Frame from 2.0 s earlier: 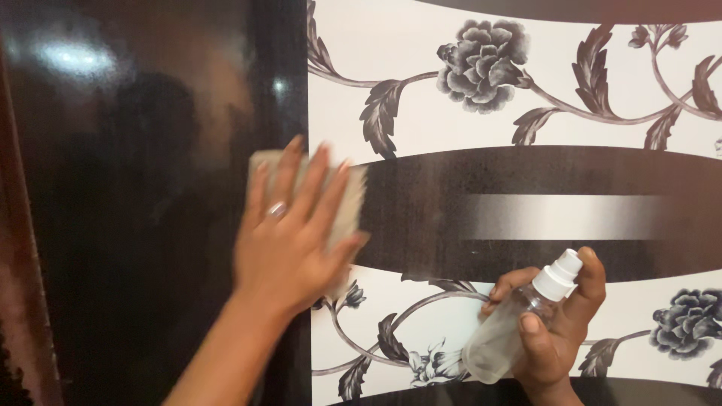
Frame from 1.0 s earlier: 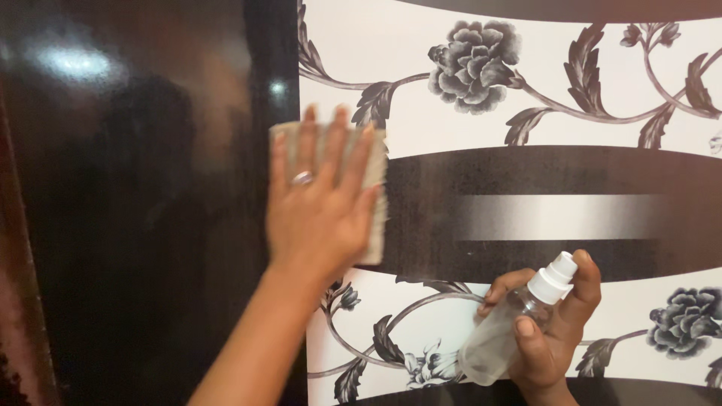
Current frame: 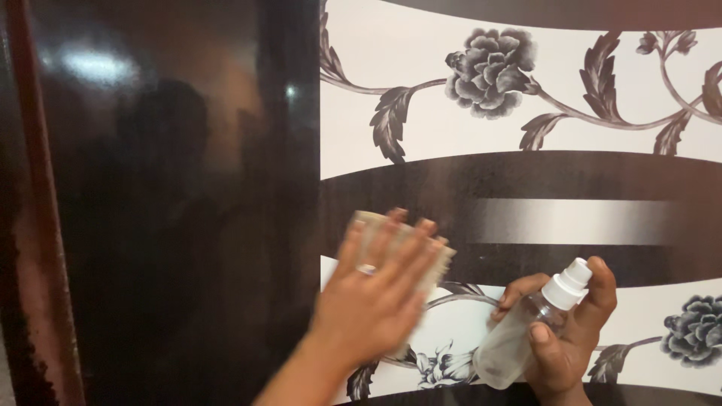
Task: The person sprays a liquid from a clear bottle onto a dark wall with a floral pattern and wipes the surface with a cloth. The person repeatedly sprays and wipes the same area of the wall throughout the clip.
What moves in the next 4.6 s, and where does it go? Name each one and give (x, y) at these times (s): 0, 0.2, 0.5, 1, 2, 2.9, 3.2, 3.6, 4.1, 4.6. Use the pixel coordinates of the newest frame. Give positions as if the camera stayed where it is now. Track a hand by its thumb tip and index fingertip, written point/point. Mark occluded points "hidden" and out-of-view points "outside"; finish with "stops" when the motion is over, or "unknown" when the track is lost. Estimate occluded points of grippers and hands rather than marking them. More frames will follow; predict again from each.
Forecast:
clear spray bottle with white nozzle: (527, 329) (528, 330) (527, 332) (529, 329) (509, 370) (321, 350) (290, 335) (283, 346) stops
beige folded cloth: (390, 277) (348, 216) (441, 276) (392, 219) (437, 281) (424, 277) (418, 304) (551, 216) (579, 249) (531, 300)
left hand: (425, 286)/(437, 231) (381, 213)/(383, 156) (471, 290)/(490, 239) (434, 211)/(428, 150) (460, 285)/(460, 245) (324, 286)/(328, 252) (306, 301)/(278, 250) (289, 318)/(276, 262) stops
right hand: (533, 326)/(592, 259) (533, 326)/(593, 262) (532, 331)/(587, 265) (534, 328)/(594, 265) (529, 341)/(551, 270) (408, 287)/(411, 245) (374, 343)/(373, 286) (501, 206)/(539, 151) (529, 230)/(560, 176) (483, 293)/(497, 250)

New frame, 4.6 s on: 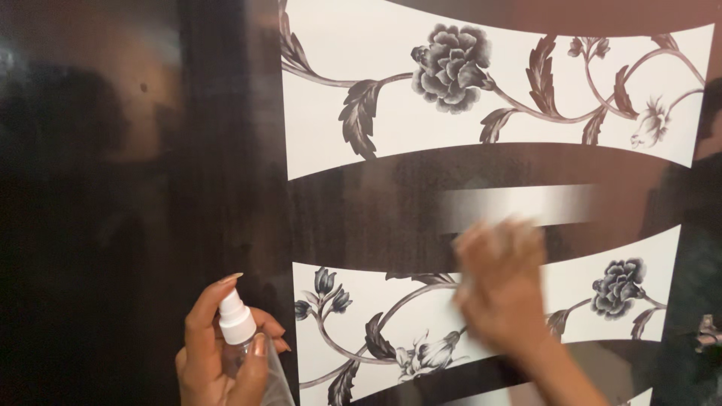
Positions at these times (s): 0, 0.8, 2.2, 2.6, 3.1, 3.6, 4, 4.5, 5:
clear spray bottle with white nozzle: (254, 365) (260, 372) (263, 390) (260, 396) (252, 393) (246, 385) (244, 389) (242, 382) (236, 379)
beige folded cloth: (499, 279) (526, 268) (498, 341) (495, 283) (589, 261) (472, 321) (368, 342) (557, 236) (531, 223)
left hand: (255, 334)/(234, 279) (254, 334)/(231, 280) (275, 338)/(234, 285) (260, 348)/(228, 297) (250, 351)/(225, 301) (245, 345)/(221, 294) (244, 352)/(222, 302) (245, 348)/(219, 299) (241, 352)/(219, 305)
right hand: (454, 278)/(463, 235) (484, 254)/(516, 205) (454, 362)/(455, 302) (444, 267)/(468, 212) (549, 244)/(587, 198) (426, 370)/(424, 309) (316, 403)/(294, 336) (527, 208)/(565, 161) (477, 232)/(497, 170)

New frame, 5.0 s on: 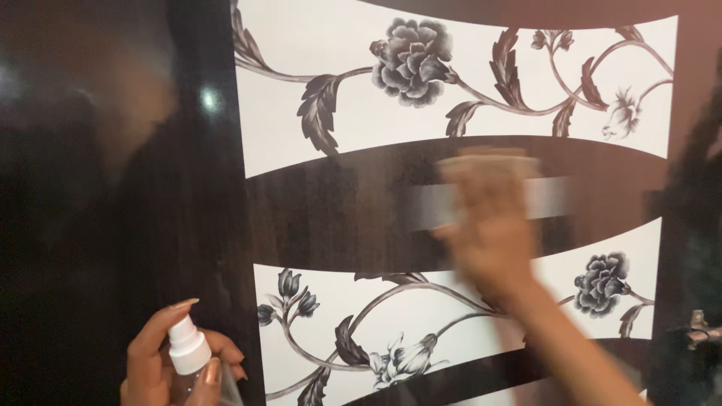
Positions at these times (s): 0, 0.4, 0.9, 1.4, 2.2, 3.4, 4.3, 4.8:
clear spray bottle with white nozzle: (203, 378) (201, 378) (198, 380) (269, 353) (529, 198) (543, 199) stops
beige folded cloth: (490, 211) (417, 204) (538, 239) (323, 275) (326, 287) (360, 371) (200, 254) (279, 362)
left hand: (210, 351)/(186, 304) (214, 350)/(191, 304) (204, 353)/(178, 306) (250, 316)/(217, 265) (324, 307)/(326, 280) (405, 398)/(395, 321) (262, 256)/(216, 196) (322, 376)/(312, 320)
right hand: (440, 223)/(456, 162) (366, 208)/(392, 146) (493, 232)/(513, 175) (298, 330)/(280, 262) (497, 233)/(561, 161) (515, 231)/(582, 176) stops

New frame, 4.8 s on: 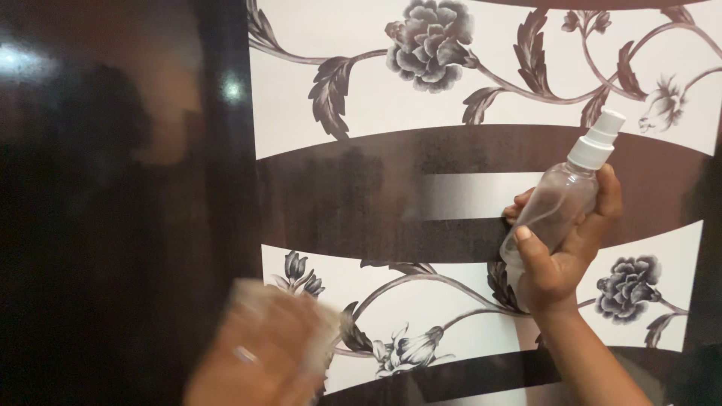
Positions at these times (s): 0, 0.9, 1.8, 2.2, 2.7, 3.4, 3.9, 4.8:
clear spray bottle with white nozzle: (557, 201) (551, 197) (555, 195) (558, 197) (557, 194) (544, 205) (502, 272) (507, 266)
beige folded cloth: (280, 341) (395, 221) (340, 287) (273, 243) (258, 252) (194, 243) (335, 347) (325, 327)
left hand: (321, 359)/(314, 304) (437, 231)/(422, 175) (384, 308)/(381, 246) (331, 252)/(292, 196) (319, 254)/(276, 201) (264, 245)/(222, 187) (373, 385)/(377, 325) (356, 367)/(371, 309)
right hand: (523, 231)/(602, 176) (515, 226)/(590, 174) (522, 227)/(595, 174) (520, 230)/(601, 177) (519, 229)/(597, 177) (532, 227)/(578, 172) (495, 265)/(531, 224) (511, 234)/(556, 168)

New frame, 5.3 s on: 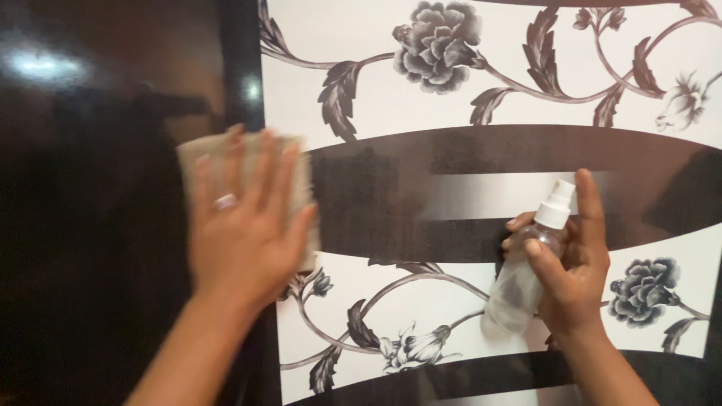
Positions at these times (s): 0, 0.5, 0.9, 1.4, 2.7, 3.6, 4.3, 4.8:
clear spray bottle with white nozzle: (527, 263) (527, 279) (526, 277) (529, 276) stops
beige folded cloth: (248, 205) (373, 339) (380, 230) (306, 229) (431, 284) (229, 239) (306, 275) (239, 313)
left hand: (306, 208)/(286, 147) (401, 397)/(427, 335) (427, 250)/(416, 189) (356, 260)/(349, 196) (449, 332)/(489, 284) (289, 229)/(233, 185) (369, 287)/(335, 231) (292, 319)/(276, 261)
right hand: (530, 245)/(584, 174) (542, 251)/(582, 188) (544, 253)/(582, 192) (549, 252)/(586, 192) (554, 255)/(590, 194) stops

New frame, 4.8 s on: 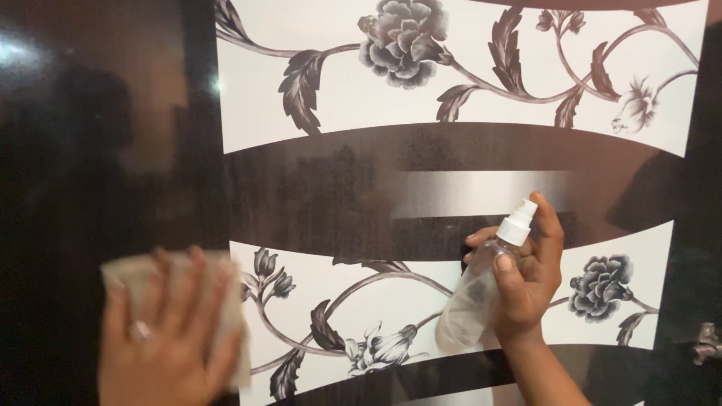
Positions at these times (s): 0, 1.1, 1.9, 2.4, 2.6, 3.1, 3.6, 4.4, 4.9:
clear spray bottle with white nozzle: (482, 282) (485, 282) (481, 282) (485, 274) (487, 285) (462, 317) (368, 348) (366, 349) (220, 331)
beige folded cloth: (176, 323) (311, 249) (264, 277) (367, 353) (289, 296) (346, 319) (335, 315) (333, 320) (335, 326)
left hand: (238, 327)/(220, 265) (352, 276)/(353, 214) (316, 289)/(306, 223) (401, 397)/(412, 334) (331, 317)/(335, 257) (387, 349)/(378, 286) (386, 372)/(346, 279) (405, 389)/(353, 304) (243, 343)/(192, 263)
right hand: (500, 258)/(534, 196) (501, 256)/(535, 197) (496, 262)/(527, 201) (503, 249)/(534, 195) (502, 262)/(542, 206) (472, 292)/(500, 230) (391, 324)/(399, 262) (387, 329)/(387, 271) (284, 372)/(287, 305)

